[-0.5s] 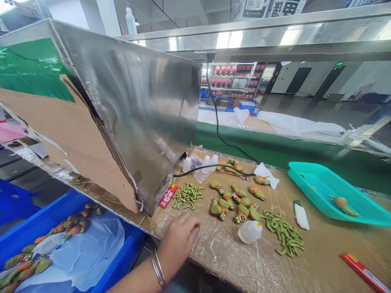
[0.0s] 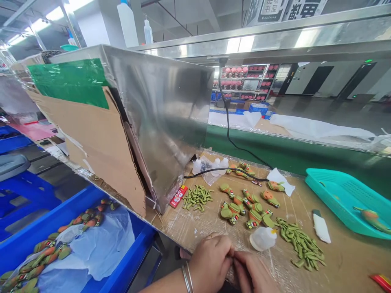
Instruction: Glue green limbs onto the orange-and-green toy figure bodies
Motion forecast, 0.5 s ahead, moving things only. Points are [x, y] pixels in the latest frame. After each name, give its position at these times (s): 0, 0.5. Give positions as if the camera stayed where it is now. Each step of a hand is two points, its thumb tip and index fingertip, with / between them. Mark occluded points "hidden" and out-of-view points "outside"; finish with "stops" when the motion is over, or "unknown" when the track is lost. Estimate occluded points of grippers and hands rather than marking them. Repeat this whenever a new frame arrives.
left hand: [225, 259]/[234, 258] [231, 265]/[239, 266]

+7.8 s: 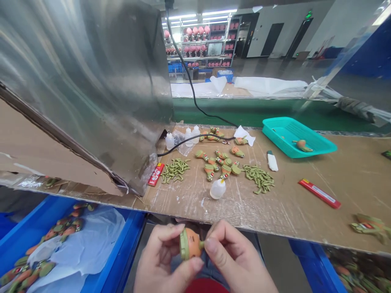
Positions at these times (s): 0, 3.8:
translucent glue bottle with yellow nozzle: [218, 189] [238, 220]
orange-and-green toy figure: [191, 244] [182, 231]
small green toy limb: [203, 243] [193, 220]
left hand: [197, 247]/[181, 225] [182, 226]/[178, 216]
right hand: [209, 236]/[216, 255] [235, 224]/[243, 213]

